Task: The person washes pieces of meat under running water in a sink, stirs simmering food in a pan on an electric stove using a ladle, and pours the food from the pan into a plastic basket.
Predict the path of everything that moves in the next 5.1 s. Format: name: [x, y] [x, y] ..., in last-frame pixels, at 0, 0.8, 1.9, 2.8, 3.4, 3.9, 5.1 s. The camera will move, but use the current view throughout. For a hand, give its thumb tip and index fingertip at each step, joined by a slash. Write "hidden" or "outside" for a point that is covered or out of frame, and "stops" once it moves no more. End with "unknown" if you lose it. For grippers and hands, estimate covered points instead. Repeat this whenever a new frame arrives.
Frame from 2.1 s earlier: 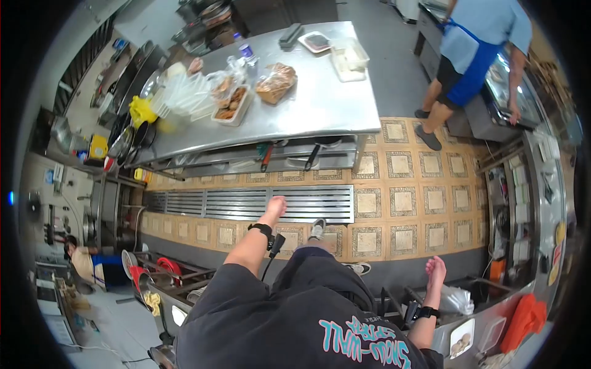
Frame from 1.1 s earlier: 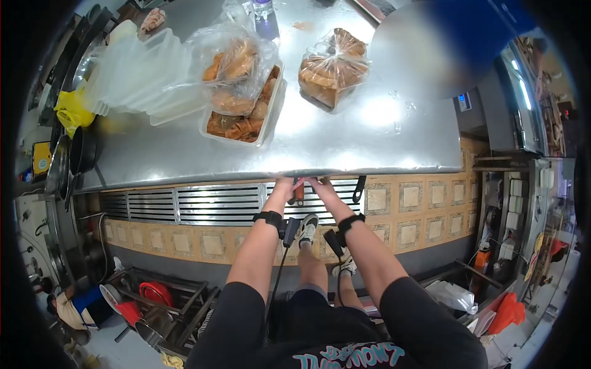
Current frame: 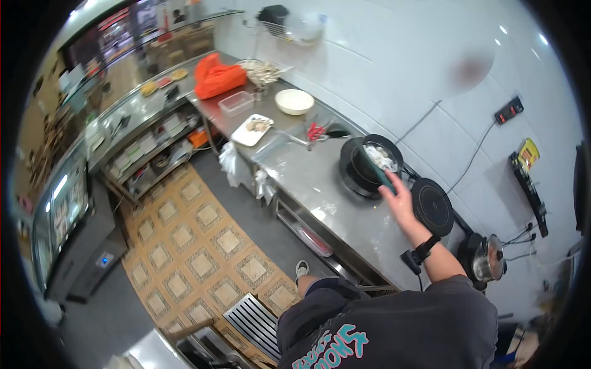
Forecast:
dark green ladle: [373, 163] [398, 138] [395, 132] [410, 149] [407, 139] [399, 142] [402, 138]
left hand: [234, 357]/[240, 355] [228, 242]/[229, 246] [282, 172]/[281, 175] [370, 162]/[371, 168] stops
right hand: [380, 189]/[384, 176] [407, 160]/[409, 157] [396, 165]/[399, 157] [424, 184]/[420, 169] [412, 169]/[413, 163] [411, 166]/[409, 170] [409, 168]/[410, 163]

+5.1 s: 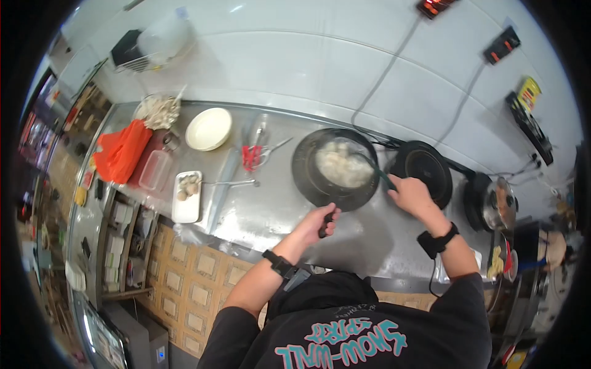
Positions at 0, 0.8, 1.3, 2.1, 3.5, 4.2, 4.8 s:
dark green ladle: [371, 164] [362, 157] [385, 177] [358, 153] [364, 159] [359, 176] [344, 181]
right hand: [392, 192]/[391, 180] [385, 184]/[386, 168] [393, 199]/[391, 182] [381, 187]/[381, 170] [383, 188]/[385, 171] [382, 222]/[385, 204] unknown

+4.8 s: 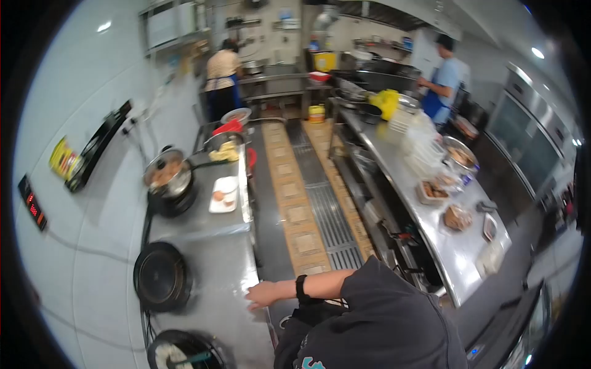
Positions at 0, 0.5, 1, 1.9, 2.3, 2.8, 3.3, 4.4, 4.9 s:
dark green ladle: [191, 360] [191, 360] [191, 360] [191, 360] [191, 360] [191, 360] [191, 360] [173, 353] [179, 364]
black saucepan with long handle: [177, 355] [177, 355] [177, 355] [177, 355] outside stops
batch of pale meat pieces: [170, 357] [170, 357] [170, 357] [170, 357] [170, 357] [170, 357] [170, 357] outside outside

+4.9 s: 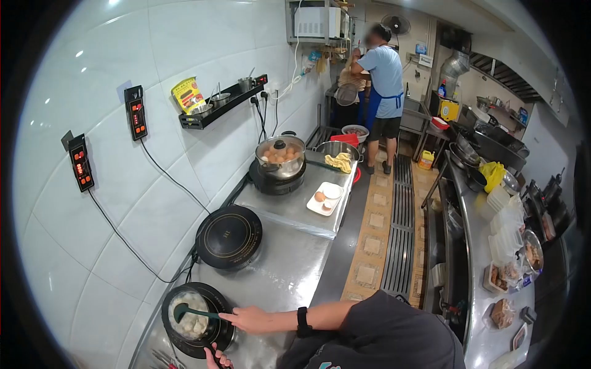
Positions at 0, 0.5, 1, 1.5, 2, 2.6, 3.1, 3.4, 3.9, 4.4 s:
dark green ladle: [199, 313] [207, 314] [208, 314] [207, 314] [208, 315] [193, 309] [190, 313] [195, 315] [195, 315] [183, 317]
right hand: [235, 324]/[221, 315] [250, 328]/[231, 320] [249, 329]/[232, 322] [247, 328]/[232, 322] [245, 328]/[232, 321] [220, 323]/[207, 313] [215, 319]/[203, 315] [123, 221]/[108, 201] [92, 169]/[83, 157] [219, 323]/[198, 309]

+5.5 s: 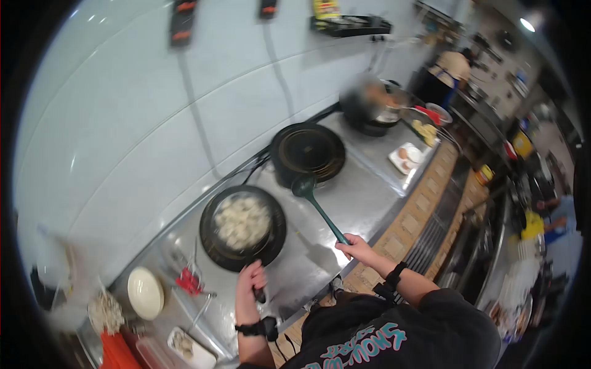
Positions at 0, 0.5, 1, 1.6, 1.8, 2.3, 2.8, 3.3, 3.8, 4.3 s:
dark green ladle: [321, 211] [348, 196] [366, 186] stops
black saucepan with long handle: [242, 222] [377, 176] [458, 145] [467, 116] [462, 112] [452, 99] [476, 93] [496, 101] stops
red plastic basket: [428, 114] [428, 114] [428, 114] [428, 114] [428, 114] [435, 110] [491, 115] [503, 116] [500, 114] [496, 114]
batch of pale meat pieces: [242, 221] [368, 178] [448, 148] [466, 118] [462, 113] [453, 98] [473, 95] [494, 103] [497, 106] [495, 111]

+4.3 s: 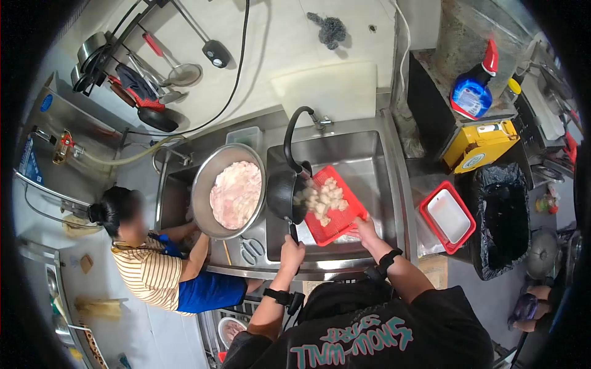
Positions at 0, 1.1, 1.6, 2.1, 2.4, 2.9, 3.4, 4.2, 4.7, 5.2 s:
black saucepan with long handle: [288, 196] [312, 272] [278, 302] outside outside outside outside outside stops
red plastic basket: [331, 205] [337, 214] [337, 295] outside outside hidden hidden hidden hidden hidden
batch of pale meat pieces: [322, 199] [329, 205] [343, 277] outside outside hidden hidden hidden hidden hidden
left hand: [300, 243]/[293, 242] [323, 253]/[321, 254] [298, 293]/[288, 298] outside outside outside outside unknown
right hand: [354, 218]/[356, 211] [369, 232]/[367, 225] [340, 314]/[342, 299] outside outside outside outside outside unknown

